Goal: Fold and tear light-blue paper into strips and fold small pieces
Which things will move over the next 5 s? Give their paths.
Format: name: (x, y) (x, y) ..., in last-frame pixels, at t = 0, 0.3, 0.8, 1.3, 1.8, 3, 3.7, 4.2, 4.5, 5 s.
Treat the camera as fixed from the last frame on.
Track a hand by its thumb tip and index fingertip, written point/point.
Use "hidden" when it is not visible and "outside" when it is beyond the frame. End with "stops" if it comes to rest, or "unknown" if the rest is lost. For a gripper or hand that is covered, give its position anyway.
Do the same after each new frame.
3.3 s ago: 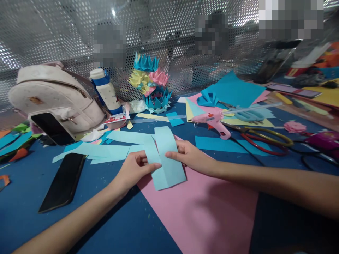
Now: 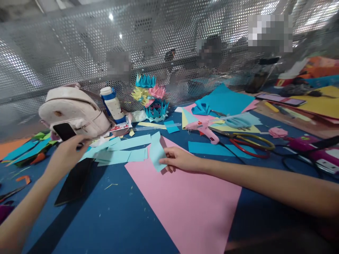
light-blue paper strip: (157, 153) (160, 169) (155, 163) (152, 156) (157, 148) (162, 199) (167, 200) (169, 202) stops
right hand: (158, 161)/(162, 164) (161, 175)/(165, 182) (168, 188)/(158, 181) (163, 159)/(159, 160) (163, 149)/(169, 151) (160, 148)/(161, 152) (159, 152)/(160, 154) (160, 155)/(160, 157) stops

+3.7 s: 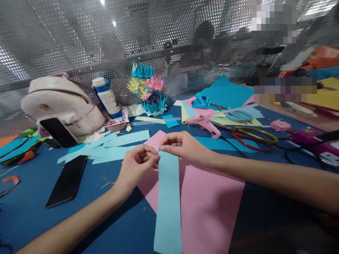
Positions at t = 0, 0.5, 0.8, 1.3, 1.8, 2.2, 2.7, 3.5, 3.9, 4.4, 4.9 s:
light-blue paper strip: (169, 200) (171, 202) (171, 203) (172, 204) (172, 204) (172, 204) (172, 204) (172, 203) (172, 202) (171, 201) (157, 201)
right hand: (159, 148)/(160, 150) (160, 152)/(160, 154) (160, 153)/(161, 155) (160, 154)/(161, 156) (160, 154)/(161, 157) (160, 154)/(161, 156) (160, 153)/(161, 155) (161, 153)/(161, 154) (161, 153)/(161, 155) (160, 152)/(162, 152) (159, 154)/(164, 157)

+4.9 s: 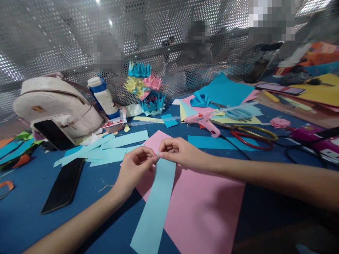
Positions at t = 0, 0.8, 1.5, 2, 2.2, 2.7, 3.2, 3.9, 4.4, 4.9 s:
light-blue paper strip: (156, 205) (161, 206) (162, 206) (165, 206) (165, 206) (165, 205) (164, 205) (162, 204) (155, 206) (155, 203)

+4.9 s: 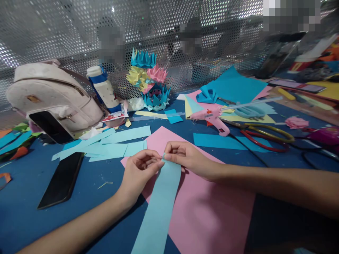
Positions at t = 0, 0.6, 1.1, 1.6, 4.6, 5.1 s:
light-blue paper strip: (158, 206) (157, 208) (156, 208) (158, 211) (161, 174) (162, 195)
left hand: (164, 161)/(160, 158) (165, 162)/(163, 158) (167, 163)/(162, 158) (166, 159)/(160, 163) (154, 156)/(161, 149) (142, 177)/(171, 182)

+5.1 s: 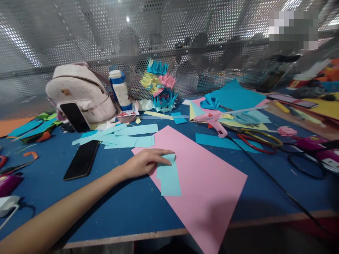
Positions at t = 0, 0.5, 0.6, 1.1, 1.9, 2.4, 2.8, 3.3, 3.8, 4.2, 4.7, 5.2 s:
light-blue paper strip: (168, 176) (172, 176) (172, 171) (167, 144) (169, 144) (166, 140) (166, 140) (166, 140) (165, 139) (164, 139) (165, 139) (163, 136)
left hand: (152, 162)/(176, 166) (170, 161)/(173, 161) (171, 158)/(173, 154) (166, 147)/(162, 147) (164, 149)/(161, 148) (161, 143)/(155, 144) (161, 144)/(154, 142) (160, 143)/(153, 141) (159, 143)/(152, 142) (159, 144)/(152, 143) (158, 143)/(151, 143) (156, 141)/(149, 140)

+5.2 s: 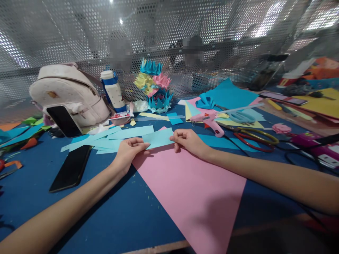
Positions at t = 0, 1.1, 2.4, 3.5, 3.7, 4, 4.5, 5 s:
light-blue paper strip: (158, 138) (168, 155) (166, 143) (160, 157) (160, 156) (159, 152) stops
left hand: (151, 143)/(144, 143) (162, 157)/(155, 154) (160, 148)/(151, 146) (166, 152)/(168, 143) (170, 142)/(170, 144) (168, 137)/(169, 141) (169, 137)/(169, 141) (167, 135)/(166, 135)
right hand: (169, 138)/(176, 143) (165, 148)/(166, 145) (170, 146)/(171, 144) (171, 145)/(169, 145) (170, 144)/(170, 145) (171, 141)/(171, 142) stops

